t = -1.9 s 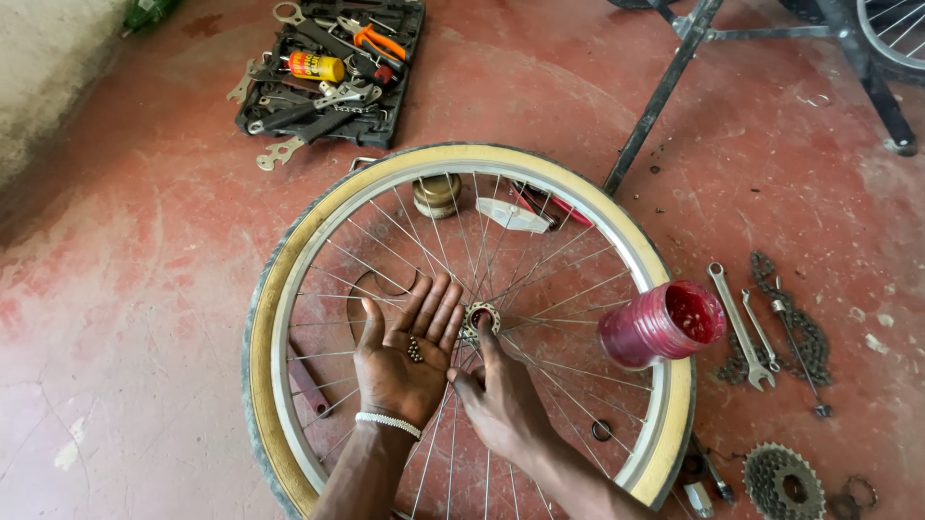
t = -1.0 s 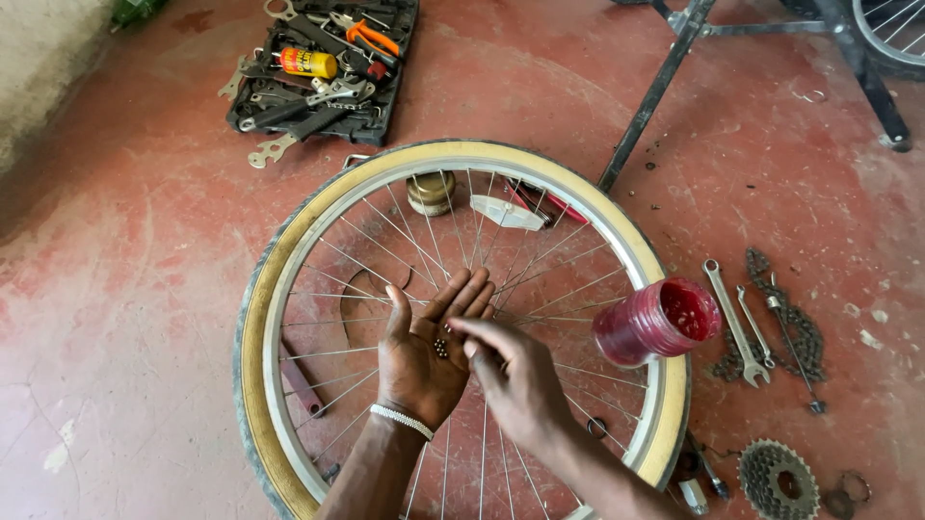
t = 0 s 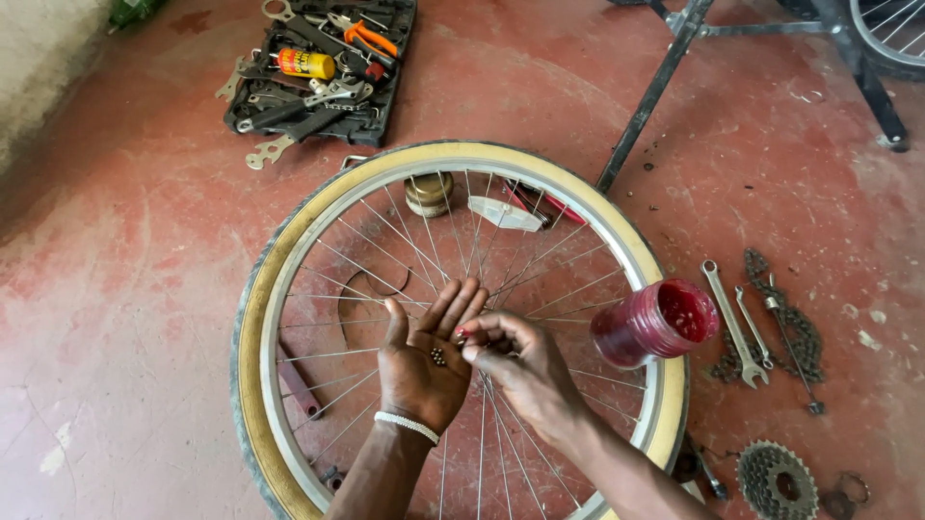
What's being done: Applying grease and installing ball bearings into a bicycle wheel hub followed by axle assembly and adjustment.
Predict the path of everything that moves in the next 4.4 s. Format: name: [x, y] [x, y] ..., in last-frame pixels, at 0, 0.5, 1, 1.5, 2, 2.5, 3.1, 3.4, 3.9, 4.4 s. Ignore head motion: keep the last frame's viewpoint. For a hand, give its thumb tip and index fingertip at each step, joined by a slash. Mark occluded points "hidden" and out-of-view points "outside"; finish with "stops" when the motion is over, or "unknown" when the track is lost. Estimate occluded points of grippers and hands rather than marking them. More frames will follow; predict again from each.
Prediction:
bunch of small steel ball bearings: [438, 357] [412, 351] [416, 353] [415, 353] [415, 353] [416, 354] [414, 355] [415, 355] [467, 345] [565, 361]
left hand: [377, 301]/[453, 282] [351, 300]/[422, 277] [357, 300]/[427, 279] [360, 300]/[427, 280] [360, 298]/[425, 281] [361, 300]/[425, 283] [358, 303]/[421, 283] [360, 302]/[424, 283] [420, 285]/[491, 273] [530, 288]/[598, 286]
right hand: [467, 357]/[462, 334] [518, 333]/[505, 305] [544, 350]/[501, 305] [523, 352]/[504, 324] [526, 355]/[492, 324] [498, 354]/[484, 309] [488, 354]/[477, 315] [523, 353]/[494, 302] [565, 349]/[576, 304] [648, 308]/[648, 296]

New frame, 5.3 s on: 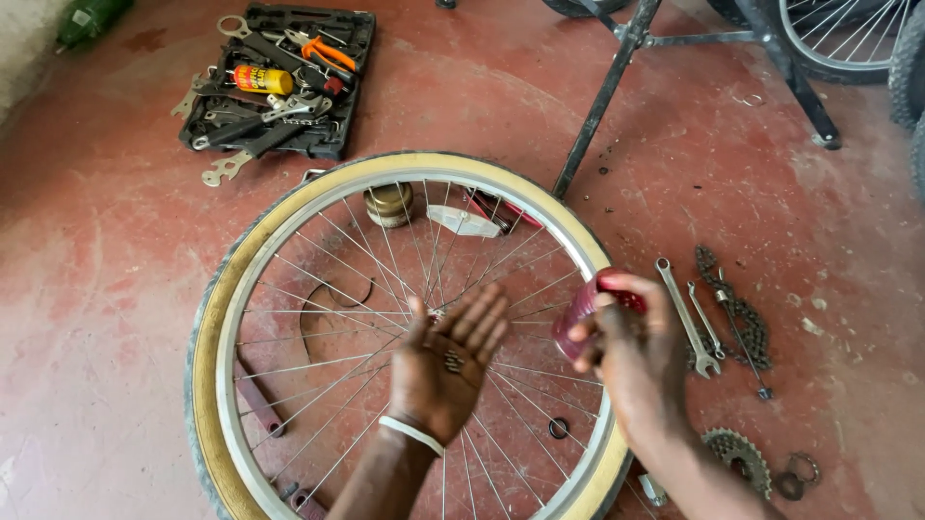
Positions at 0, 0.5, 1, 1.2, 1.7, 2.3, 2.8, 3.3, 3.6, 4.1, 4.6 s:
bunch of small steel ball bearings: [452, 361] [364, 374] stops
left hand: [406, 296]/[483, 287] [307, 321]/[376, 301] [317, 323]/[381, 303] stops
right hand: [601, 303]/[605, 281] [488, 352]/[444, 319] [469, 360]/[447, 332] [475, 355]/[445, 319] [444, 351]/[448, 317] [452, 366]/[472, 306] [459, 347]/[459, 291] [462, 350]/[463, 297] [472, 373]/[447, 313] [474, 361]/[466, 300] [483, 370]/[452, 318]

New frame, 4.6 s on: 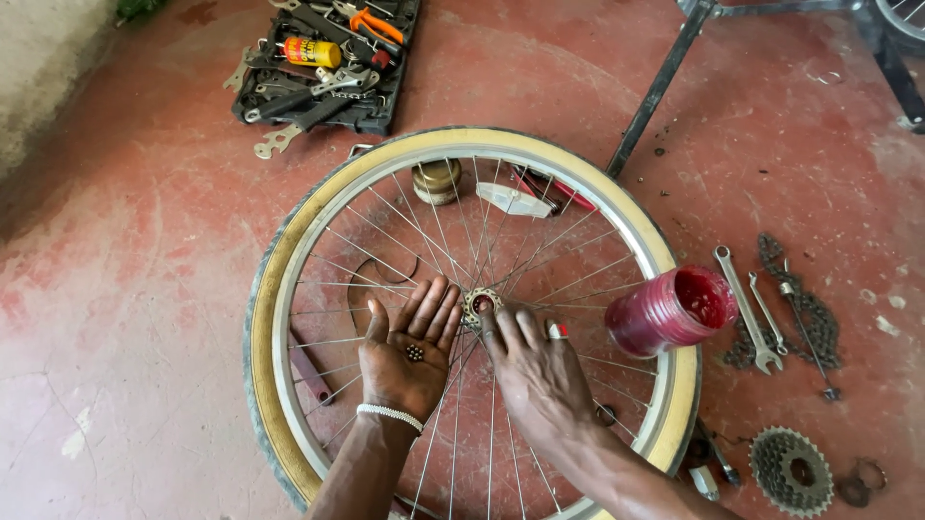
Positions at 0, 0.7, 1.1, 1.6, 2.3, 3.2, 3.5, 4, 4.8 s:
bicycle wheel with tan-wall tire: [473, 334] [473, 334] [473, 334] [473, 334] [473, 334] [473, 334] [473, 334] [473, 334] [380, 214]
jar of red grease: [669, 311] [669, 311] [669, 311] [669, 311] [669, 311] [699, 304] [776, 316] [846, 386] [846, 386]
left hand: [366, 299]/[426, 282] [362, 299]/[423, 283] [361, 299]/[422, 282] [363, 299]/[424, 281] [365, 300]/[426, 283] [406, 301]/[418, 336] [396, 307]/[400, 337] [207, 359]/[230, 385] [429, 246]/[489, 287]
right hand: [524, 355]/[495, 301] [506, 351]/[495, 302] [503, 351]/[497, 293] [495, 368]/[488, 315] [511, 371]/[491, 309] [664, 294]/[762, 239] [735, 305]/[826, 277] [544, 375]/[562, 358] [517, 275]/[532, 289]

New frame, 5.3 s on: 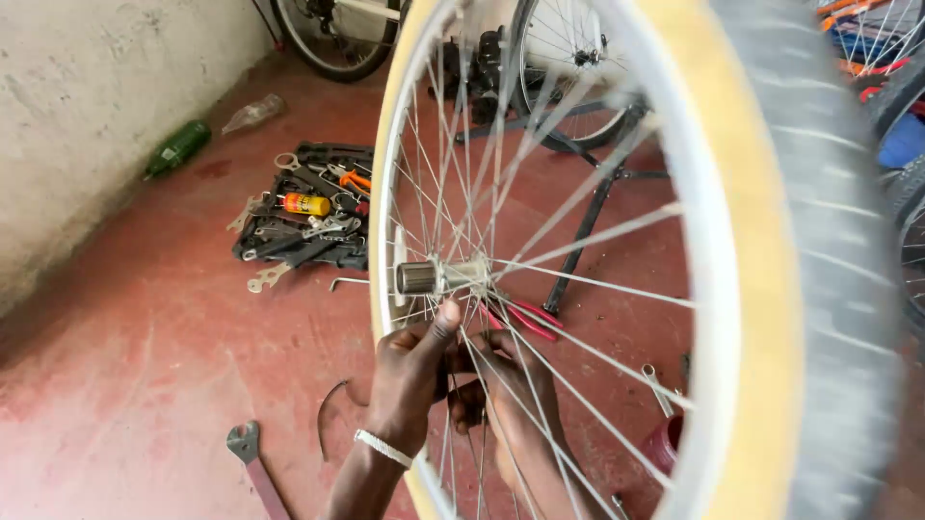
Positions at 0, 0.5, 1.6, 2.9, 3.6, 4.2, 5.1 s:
bicycle wheel with tan-wall tire: [513, 277] [438, 360] [418, 402] [406, 402] stops
jar of red grease: [666, 445] [666, 445] [655, 376] [525, 381] [542, 368] [561, 360] [561, 371]
left hand: [443, 311]/[449, 358] [448, 371]/[419, 416] [444, 404]/[412, 440] [436, 391]/[453, 355] [443, 400]/[462, 365] [383, 369]/[450, 349] [413, 402]/[407, 440]

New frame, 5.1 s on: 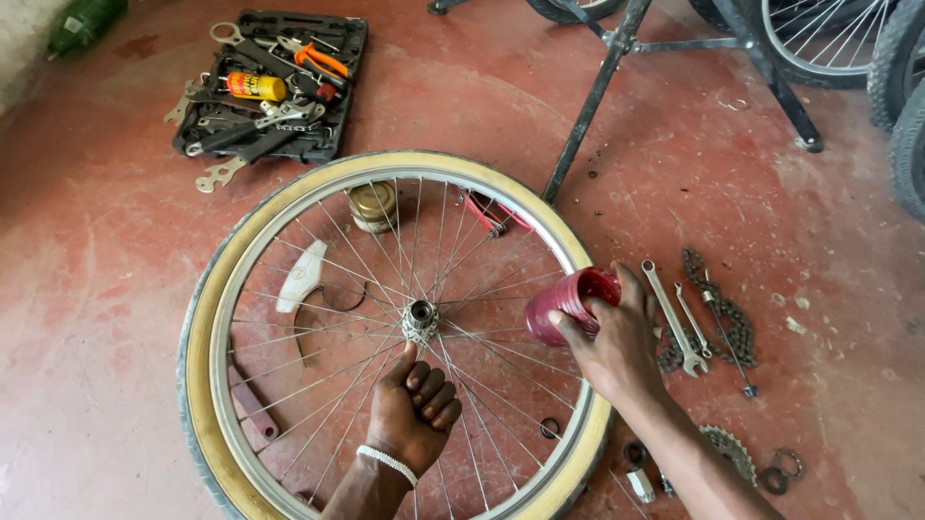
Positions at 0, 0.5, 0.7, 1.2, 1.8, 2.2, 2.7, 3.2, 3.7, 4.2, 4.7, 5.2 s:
left hand: [406, 345]/[401, 387] [351, 355]/[350, 398] [347, 359]/[347, 401] [352, 358]/[352, 398] [354, 359]/[355, 399] [354, 363]/[355, 405] [353, 366]/[355, 407] [350, 366]/[353, 405] [351, 370]/[350, 410] [422, 311]/[439, 343] [534, 291]/[551, 290] [527, 302]/[547, 298]
right hand: [553, 316]/[588, 311] [499, 313]/[508, 281] [446, 331]/[440, 303] [435, 336]/[424, 315] [449, 329]/[432, 310] [466, 333]/[445, 305] [446, 332]/[433, 321] [397, 349]/[408, 350] [381, 296]/[366, 293] [521, 320]/[526, 291] [561, 327]/[577, 298] [561, 313]/[577, 287]

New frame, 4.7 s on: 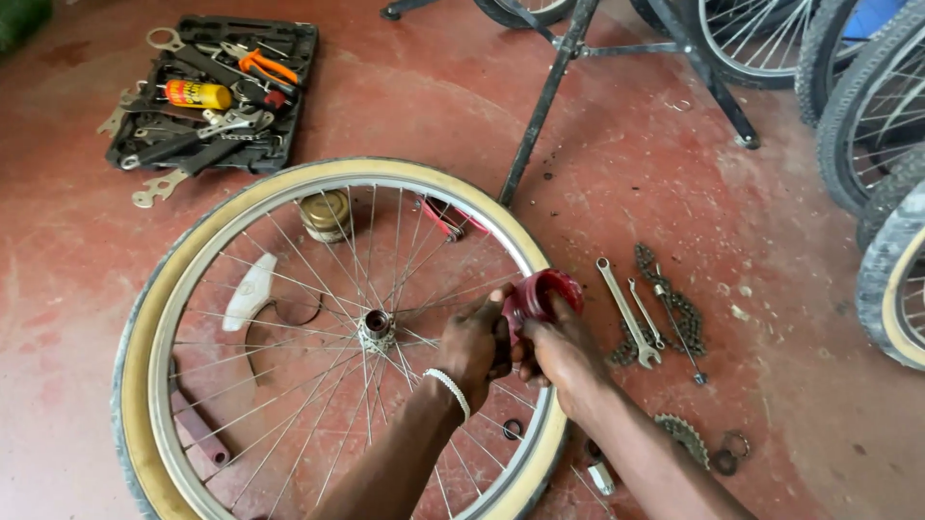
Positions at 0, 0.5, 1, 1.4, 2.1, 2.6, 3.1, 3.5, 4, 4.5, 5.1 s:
jar of red grease: [541, 305] [538, 303] [505, 297] stops
bunch of small steel ball bearings: hidden hidden hidden hidden hidden hidden [330, 399] [332, 362] [344, 358] [349, 370] [310, 378]
left hand: [497, 293]/[515, 291] [490, 304]/[511, 299] [371, 360]/[400, 363] [356, 381]/[385, 388] [355, 386]/[385, 395] [361, 388]/[388, 396] [318, 355]/[337, 342] [335, 340]/[340, 286] [279, 312]/[362, 281] [298, 321]/[364, 291] [267, 328]/[317, 305]
right hand: [526, 328]/[541, 298] [525, 313]/[540, 287] [450, 319]/[440, 295] [417, 330]/[389, 313] [424, 323]/[411, 321] [427, 328]/[392, 323] [417, 342]/[396, 332] [412, 359]/[404, 333] [398, 385]/[359, 346] [382, 364]/[368, 349] [413, 328]/[396, 311]

